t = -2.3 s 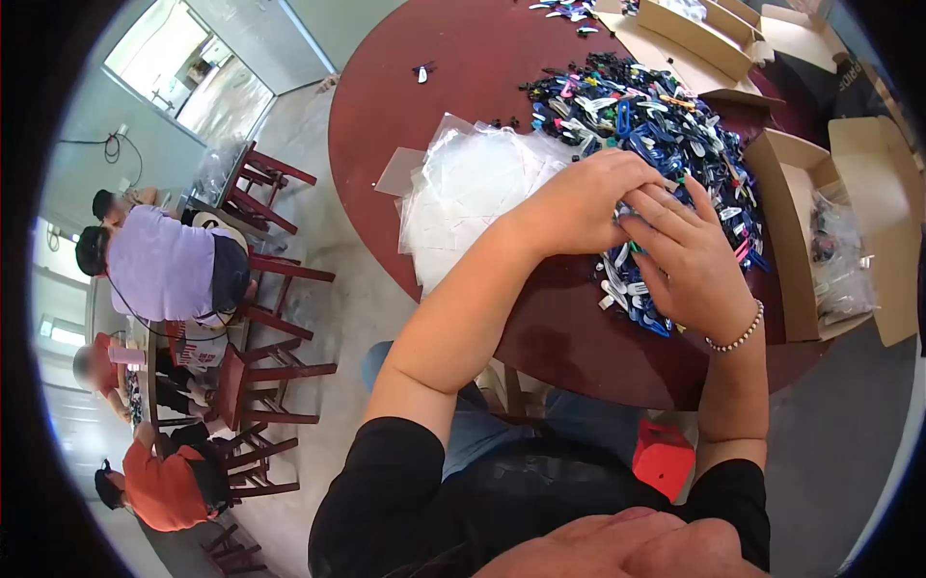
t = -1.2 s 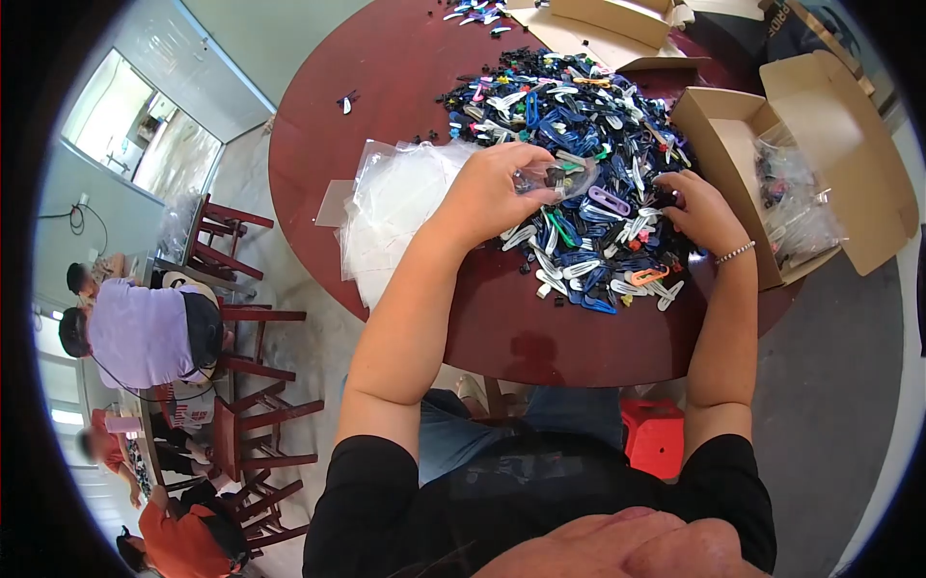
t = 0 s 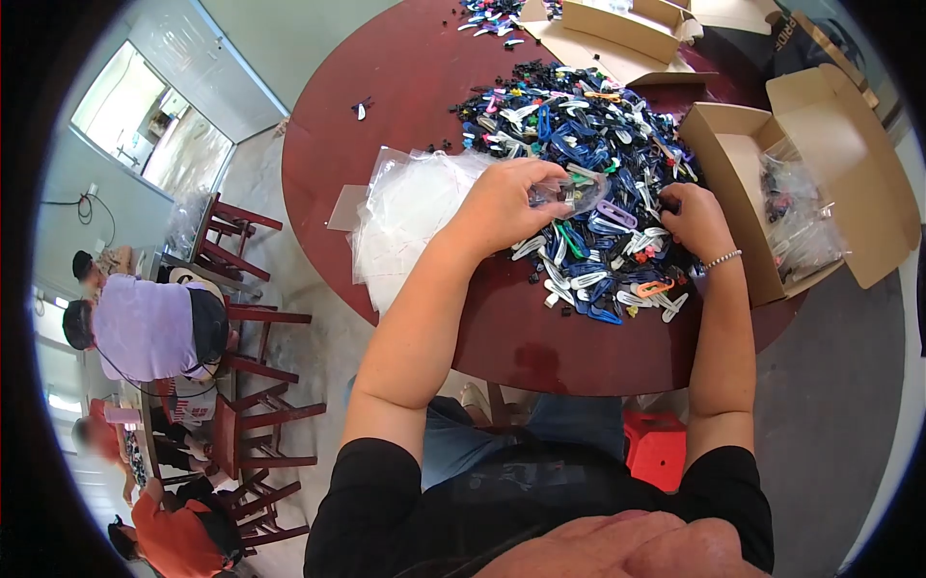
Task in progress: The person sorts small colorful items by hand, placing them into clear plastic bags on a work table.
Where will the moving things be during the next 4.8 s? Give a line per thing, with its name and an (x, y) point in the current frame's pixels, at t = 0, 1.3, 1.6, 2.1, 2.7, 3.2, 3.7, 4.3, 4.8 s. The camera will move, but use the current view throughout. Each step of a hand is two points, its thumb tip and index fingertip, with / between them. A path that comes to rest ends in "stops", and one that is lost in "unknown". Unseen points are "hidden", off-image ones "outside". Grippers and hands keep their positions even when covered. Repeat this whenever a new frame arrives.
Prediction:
clear plastic bag filled with dark clips: (569, 192) (576, 200) (577, 198) (575, 190) (572, 189) (579, 187) (564, 178) (575, 197) (553, 153)
left hand: (559, 208)/(562, 180) (565, 214)/(565, 184) (566, 215)/(564, 183) (569, 214)/(569, 178) (575, 216)/(573, 180) (572, 210)/(569, 178) (570, 200)/(565, 173) (577, 214)/(577, 178) (561, 183)/(551, 150)
right hand: (667, 214)/(665, 199) (680, 165)/(663, 163) (674, 173)/(660, 161) (612, 158)/(593, 150) (611, 119)/(582, 118) (647, 136)/(635, 131) (649, 226)/(650, 213) (610, 201)/(611, 184) (662, 194)/(662, 184)

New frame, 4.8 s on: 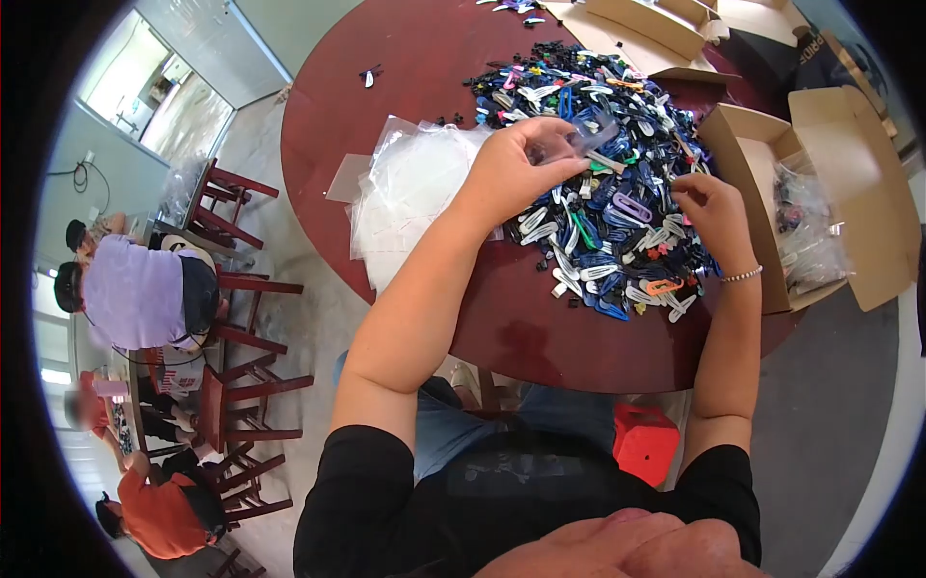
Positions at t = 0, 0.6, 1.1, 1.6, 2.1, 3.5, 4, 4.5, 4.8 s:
clear plastic bag filled with dark clips: (576, 137) (558, 130) (493, 124) (533, 133) (548, 140) (592, 197) (599, 204) (586, 160) (585, 160)
left hand: (582, 170)/(573, 134) (573, 151)/(571, 127) (521, 107)/(555, 113) (544, 121)/(565, 125) (566, 139)/(577, 139) (600, 218)/(603, 174) (602, 219)/(607, 178) (589, 188)/(587, 155) (587, 188)/(584, 137)
right hand: (680, 192)/(681, 181) (652, 193)/(652, 169) (655, 191)/(655, 172) (651, 238)/(646, 222) (651, 243)/(650, 234) (654, 202)/(649, 189) (644, 204)/(637, 188) (633, 224)/(635, 219) (623, 240)/(633, 236)

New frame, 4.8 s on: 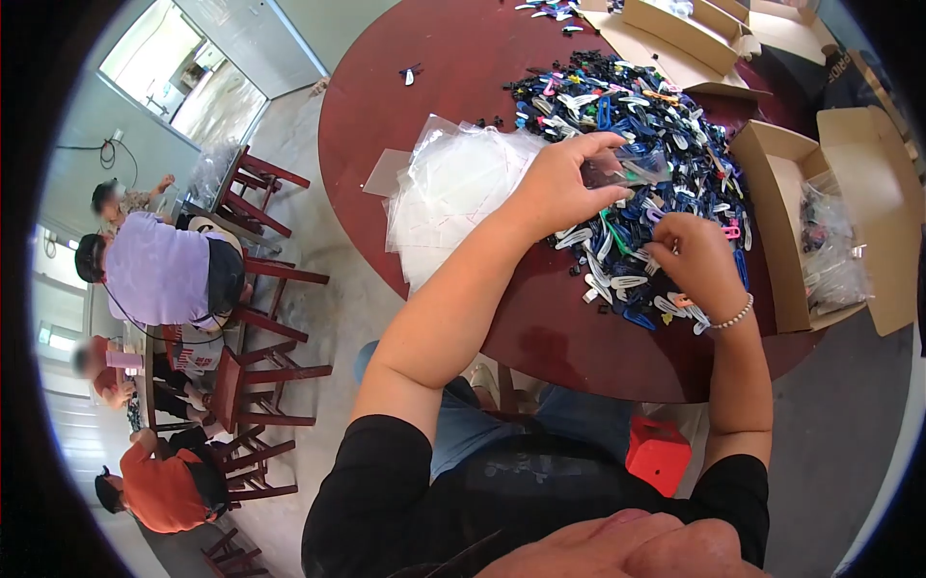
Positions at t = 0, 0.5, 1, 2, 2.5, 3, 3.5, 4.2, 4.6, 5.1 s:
clear plastic bag filled with dark clips: (627, 168) (637, 203) (622, 190) (812, 199) (825, 225) stops
clear plastic zip bag: hidden hidden hidden hidden hidden hidden (518, 183) (544, 197) (620, 201) (600, 198)
empty clear plastic zip bag: hidden hidden hidden hidden hidden hidden (511, 219) (517, 219) (585, 223) (577, 220)
left hand: (622, 196)/(621, 147) (625, 215)/(639, 164) (619, 220)/(671, 190) (649, 236)/(663, 212) (647, 235)/(661, 209) (603, 145)/(612, 142) (517, 97)/(524, 96) (546, 113)/(550, 117) (590, 132)/(599, 143) (591, 168)/(592, 161)
right hand: (654, 250)/(664, 246) (682, 216)/(676, 195) (663, 230)/(675, 172) (831, 197)/(831, 202) (839, 228)/(842, 236) (766, 170)/(760, 160) (537, 188)/(529, 176) (596, 224)/(598, 217) (664, 209)/(668, 213) (650, 220)/(645, 215)

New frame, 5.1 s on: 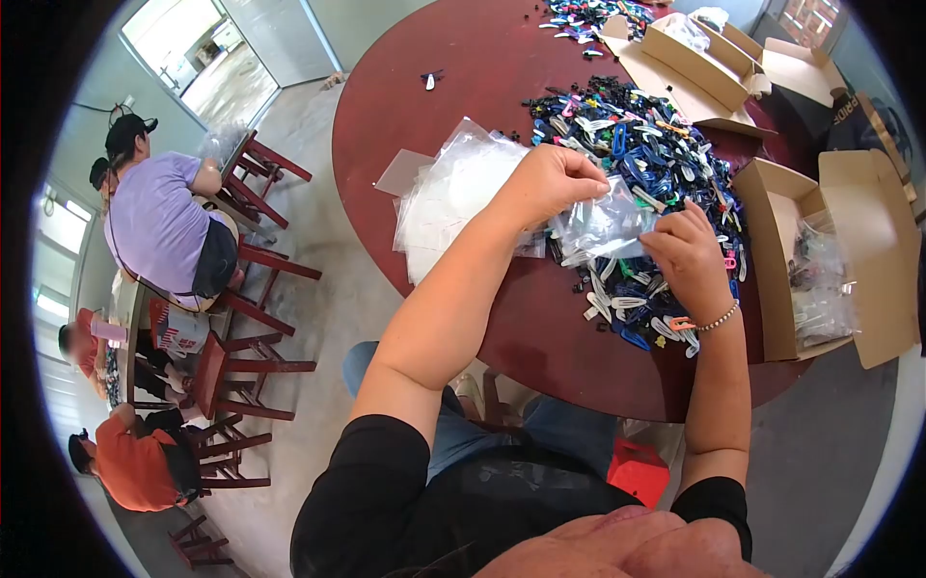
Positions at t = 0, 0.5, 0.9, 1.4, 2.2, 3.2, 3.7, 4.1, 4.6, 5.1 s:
clear plastic zip bag: (611, 220) (655, 223) (668, 225) (664, 215) (657, 243) (667, 231) (649, 199) (653, 195) stops
empty clear plastic zip bag: (590, 238) (562, 270) stops
left hand: (605, 190)/(606, 185) (621, 192)/(614, 179) (639, 228)/(642, 231) (639, 219)/(637, 219) (633, 289)/(645, 279) (647, 278)/(667, 251) (645, 250)/(653, 240) stops
right hand: (655, 245)/(651, 240) (702, 221)/(698, 206) (712, 214)/(706, 193) (682, 225)/(684, 200) (651, 265)/(639, 252) (657, 260)/(653, 249) (686, 259)/(692, 240) (651, 342)/(643, 318) (663, 347)/(667, 340) (603, 327)/(606, 319)

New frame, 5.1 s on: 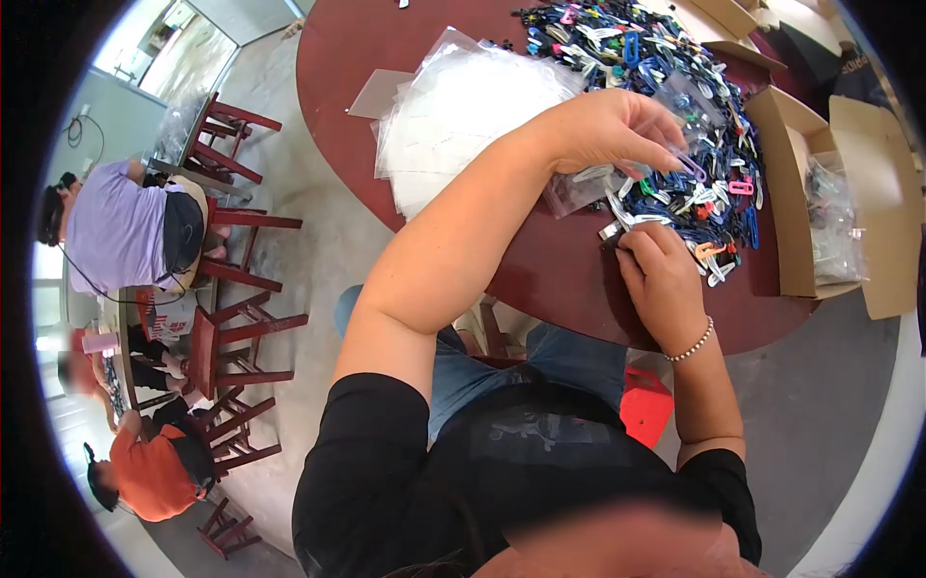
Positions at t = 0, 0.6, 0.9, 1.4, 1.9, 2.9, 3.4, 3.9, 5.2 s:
clear plastic zip bag: (686, 113) (685, 114) (689, 125) (679, 94) (677, 94) (665, 86) (668, 86) (675, 101) (686, 138)
small black claw clip: (613, 243) (649, 199) (715, 133) hidden hidden hidden hidden hidden hidden
left hand: (677, 167)/(680, 150) (673, 167)/(675, 149) (674, 178)/(679, 155) (671, 152)/(673, 137) (675, 151)/(669, 132) (666, 132)/(667, 128) (668, 136)/(668, 130) (671, 147)/(669, 137) (669, 184)/(677, 164)
right hand: (626, 252)/(629, 244) (652, 205)/(650, 193) (724, 147)/(725, 126) (650, 194)/(648, 178) (589, 219)/(590, 194) (625, 217)/(617, 204) (610, 246)/(601, 244) (632, 218)/(627, 205) (718, 145)/(725, 117)

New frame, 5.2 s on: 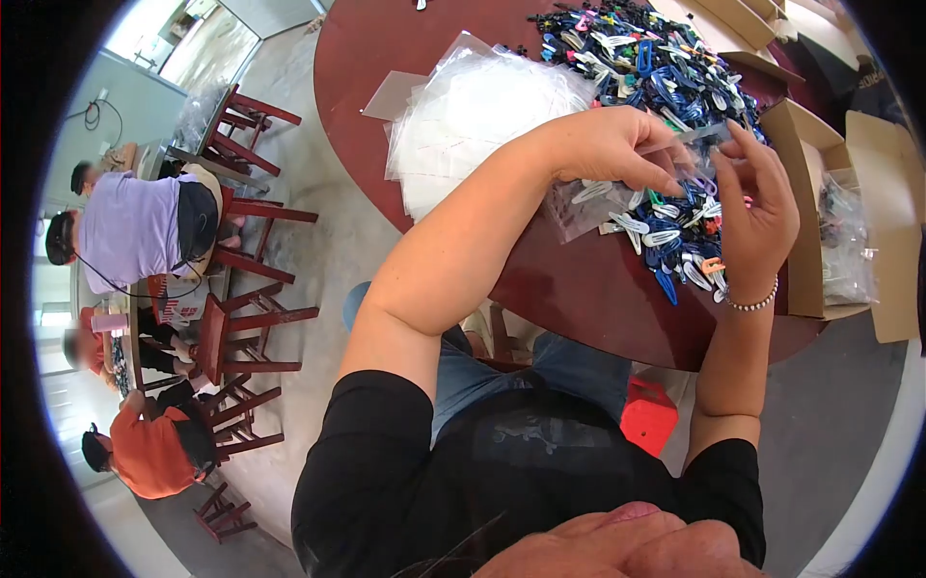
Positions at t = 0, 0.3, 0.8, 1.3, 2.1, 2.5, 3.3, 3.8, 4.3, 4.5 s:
clear plastic zip bag: (694, 150) (684, 112) (669, 90) (653, 76) (649, 63) (648, 65) (666, 79) (681, 98) (688, 105) (692, 113)
beige hair clip: hidden hidden (682, 125) (682, 125) (682, 125) (682, 125) (677, 132) (724, 119) (765, 127) (727, 119)
left hand: (675, 197)/(686, 176) (674, 156)/(676, 147) (664, 135)/(670, 132) (656, 115)/(663, 113) (656, 107)/(662, 103) (653, 105)/(658, 103) (663, 124)/(664, 119) (670, 134)/(668, 126) (674, 157)/(678, 142) (678, 167)/(683, 151)
right hand: (727, 158)/(734, 130) (670, 211)/(667, 191) (614, 238)/(612, 228) (747, 156)/(749, 139) (738, 149)/(738, 138) (687, 143)/(691, 121) (691, 149)/(693, 136) (743, 131)/(733, 129) (763, 125)/(757, 92) (752, 123)/(751, 90)

